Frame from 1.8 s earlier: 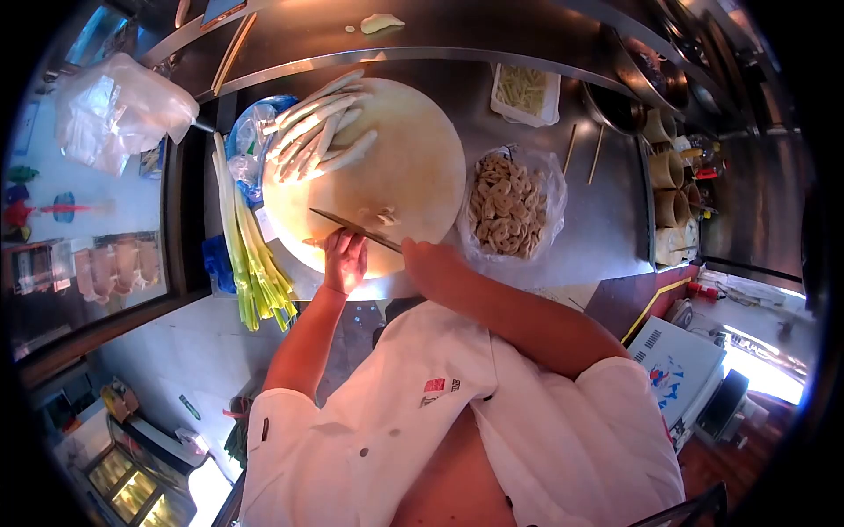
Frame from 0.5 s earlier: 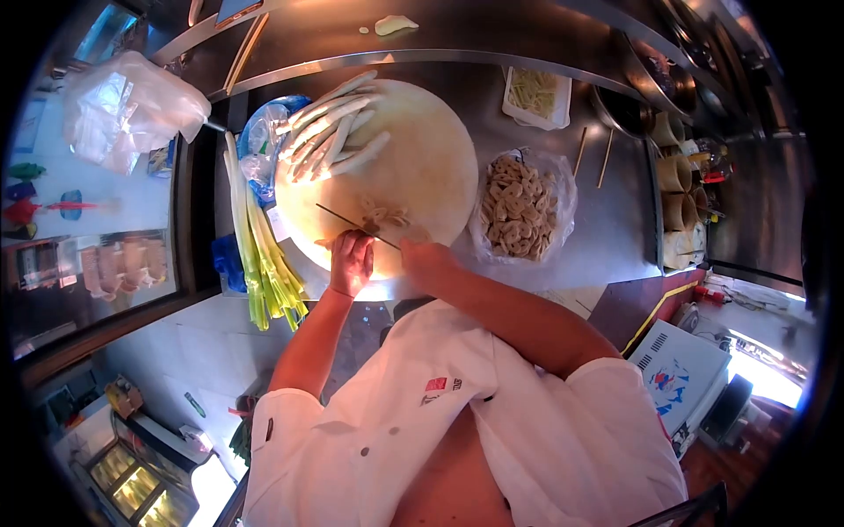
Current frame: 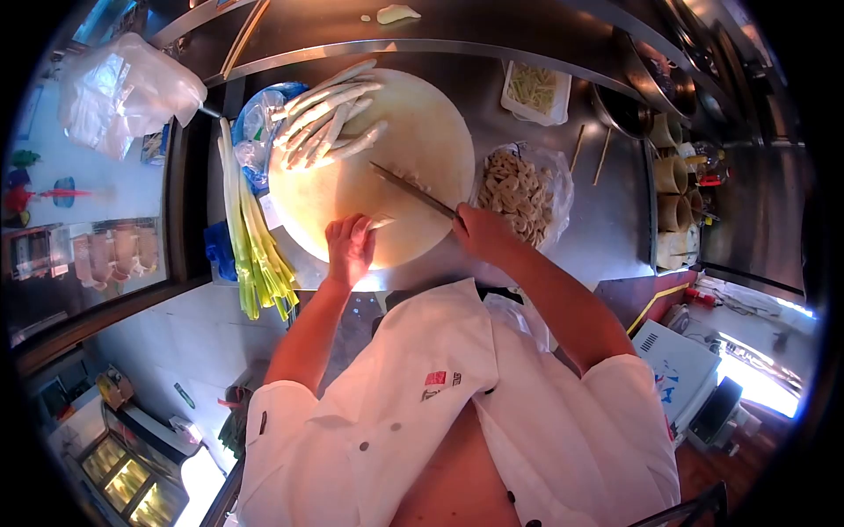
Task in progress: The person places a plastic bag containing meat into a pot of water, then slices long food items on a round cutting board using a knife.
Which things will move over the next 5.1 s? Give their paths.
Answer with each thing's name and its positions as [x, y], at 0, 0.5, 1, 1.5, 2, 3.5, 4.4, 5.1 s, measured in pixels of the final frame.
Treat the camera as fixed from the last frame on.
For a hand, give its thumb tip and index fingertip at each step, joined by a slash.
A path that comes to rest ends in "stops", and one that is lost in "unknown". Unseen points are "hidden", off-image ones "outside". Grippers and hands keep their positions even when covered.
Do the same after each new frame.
steel cleaver: [417, 191] [388, 220] [366, 205] [365, 216] [374, 223] [364, 214] [370, 228] [363, 227]
long pale sausage-like piece: [363, 227] [361, 230] [365, 224] [359, 228] [359, 230] [354, 230] [349, 236] [342, 235]
left hand: [371, 232]/[369, 217] [378, 233]/[381, 223] [379, 235]/[382, 221] [376, 236]/[379, 222] [374, 238]/[376, 221] [365, 243]/[373, 227] [363, 245]/[367, 227] [359, 248]/[362, 229]
right hand: [454, 223]/[462, 221] [440, 245]/[447, 241] [419, 232]/[424, 230] [422, 243]/[422, 234] [428, 251]/[430, 249] [416, 239]/[418, 233] [423, 254]/[426, 253] [411, 252]/[418, 250]

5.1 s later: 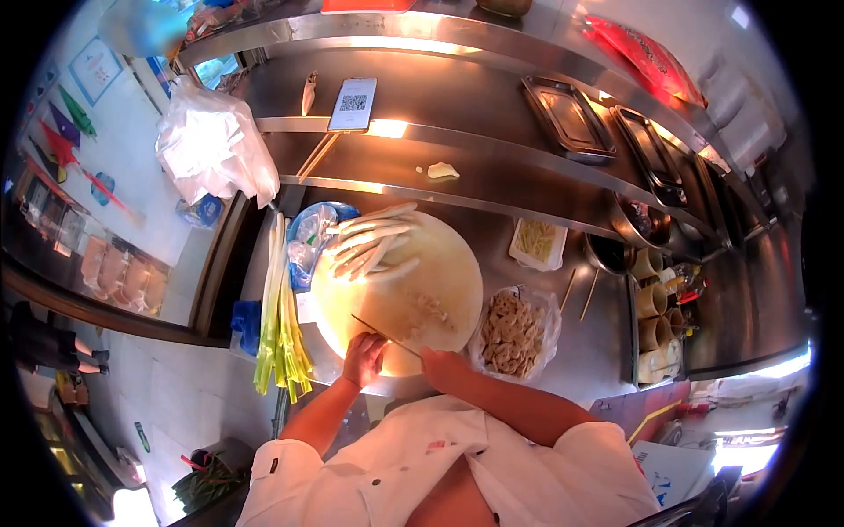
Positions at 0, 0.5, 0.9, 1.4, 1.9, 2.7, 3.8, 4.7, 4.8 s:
steel cleaver: [389, 337] [393, 342] [377, 334] [386, 341] [386, 341] [378, 341] [382, 343] [384, 354] [378, 353]
left hand: [380, 354]/[387, 340] [376, 353]/[383, 337] [376, 350]/[383, 338] [374, 348]/[379, 337] [371, 351]/[377, 339] [368, 351]/[373, 340] [364, 350]/[369, 339] [355, 286]/[353, 275] [373, 276]/[370, 263]

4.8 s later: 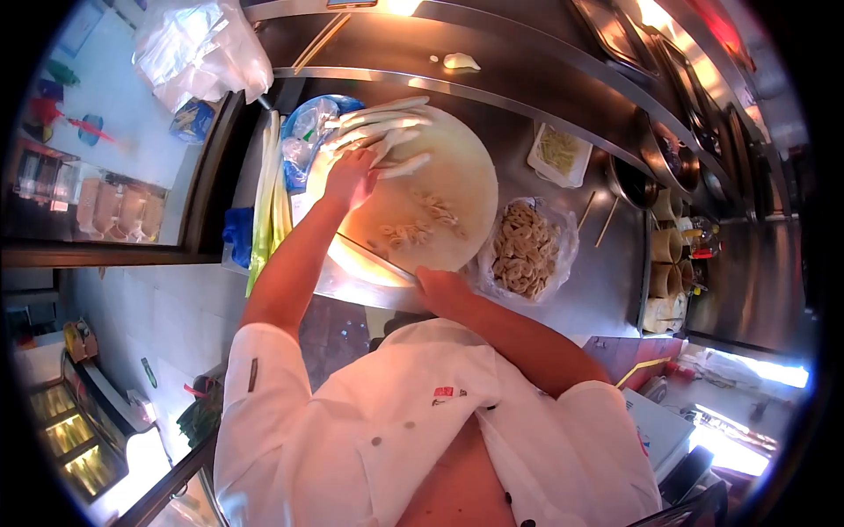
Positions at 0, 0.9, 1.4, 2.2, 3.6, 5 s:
steel cleaver: [378, 260] [435, 218] [434, 218] [427, 222] [423, 247] [398, 235]
long pale sausage-like piece: hidden [359, 238] [388, 240] [366, 239] [369, 244] [371, 245]
pile of meat slices: [425, 220] [443, 205] [442, 205] stops
left hand: [376, 172]/[373, 157] [346, 249]/[354, 233] [378, 249]/[386, 235] [397, 246]/[399, 235] [397, 252]/[404, 244] [393, 254]/[403, 245]
right hand: [418, 285]/[424, 282] [467, 249]/[474, 247] [469, 248]/[475, 247] [461, 258]/[468, 256] [470, 291]/[472, 283] [441, 279]/[442, 271]

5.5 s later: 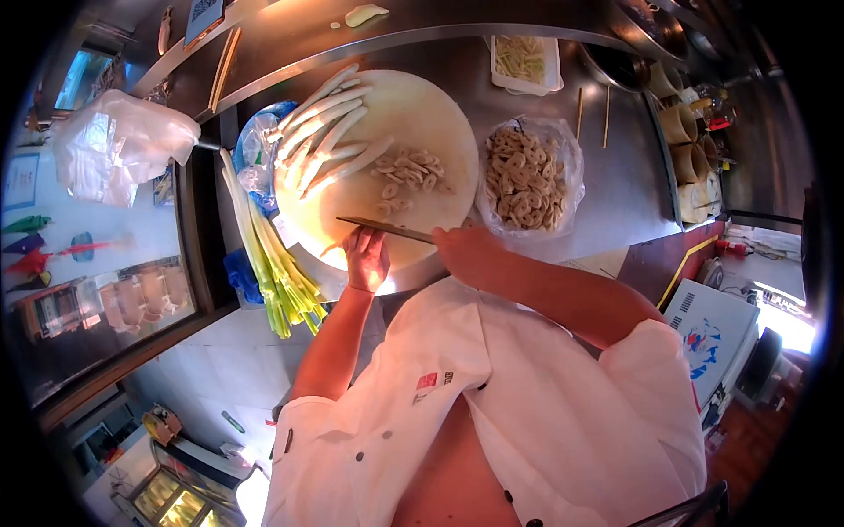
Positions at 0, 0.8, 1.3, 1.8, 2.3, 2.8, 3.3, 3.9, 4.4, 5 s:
steel cleaver: [388, 229] [360, 222] [369, 227] [381, 234] [375, 236] [359, 231] [346, 228] [344, 231] stops
left hand: [381, 242]/[386, 227] [379, 241]/[384, 229] [374, 244]/[380, 232] [374, 243]/[377, 232] [368, 246]/[374, 235] [370, 248]/[374, 235] [369, 248]/[372, 238] [365, 253]/[369, 241] [361, 253]/[366, 239] [360, 251]/[362, 240]
right hand: [450, 254]/[449, 245] [421, 242]/[417, 233] [432, 254]/[430, 244] [446, 259]/[443, 251] [438, 257]/[435, 247] [422, 252]/[419, 243] [405, 250]/[404, 243] [404, 254]/[400, 245] [404, 257]/[401, 247] [396, 258]/[396, 248]

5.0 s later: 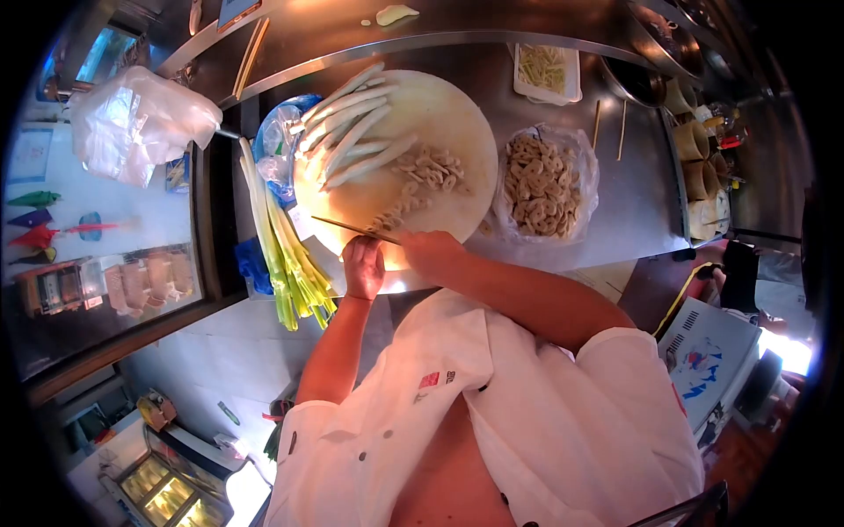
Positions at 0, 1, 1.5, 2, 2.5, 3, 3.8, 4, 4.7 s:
steel cleaver: [359, 231] [407, 229] [387, 222] [406, 238] [386, 218] [378, 227] [364, 221] [383, 235] [386, 242]
long pale sausage-like piece: [359, 246] [375, 236] [378, 236] [376, 238] [380, 236] [375, 239] [375, 239] [370, 241] [368, 244]
left hand: [376, 247]/[380, 236] [395, 240]/[398, 229] [396, 240]/[397, 229] [394, 241]/[394, 232] [391, 243]/[395, 234] [390, 245]/[393, 234] [387, 246]/[391, 237] [382, 247]/[389, 236] [378, 250]/[385, 237]
right hand: [413, 255]/[413, 246] [460, 256]/[469, 252] [439, 249]/[443, 243] [463, 269]/[467, 264] [445, 244]/[444, 235] [436, 256]/[435, 248] [425, 253]/[422, 243] [445, 262]/[441, 251] [444, 267]/[444, 259]

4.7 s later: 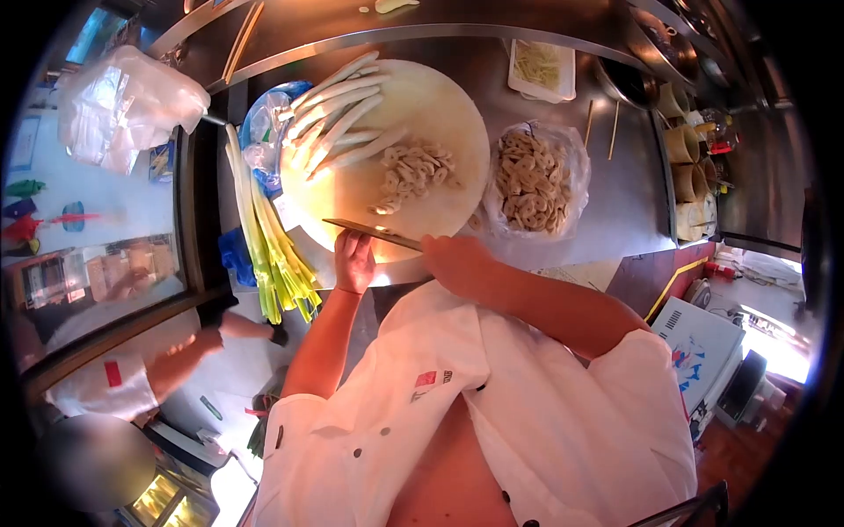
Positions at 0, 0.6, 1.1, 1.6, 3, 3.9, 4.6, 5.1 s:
steel cleaver: [376, 233] [369, 233] [355, 222] [337, 221] [375, 206] [478, 185] [491, 185] [425, 158]
pile of meat slices: [415, 173] [415, 173] [415, 173] [415, 173] [415, 173] [411, 169] [436, 171] [425, 173]
left hand: [365, 242]/[373, 228] [361, 243]/[368, 228] [360, 244]/[367, 231] [359, 246]/[366, 233] [322, 245]/[314, 235] [408, 192]/[382, 166] [440, 195]/[433, 146] [442, 199]/[426, 155]
right hand: [434, 260]/[435, 253] [428, 257]/[429, 250] [415, 242]/[413, 235] [396, 241]/[394, 236] [433, 231]/[436, 220] [512, 237]/[513, 243] [500, 227]/[501, 239] [434, 212]/[435, 222]

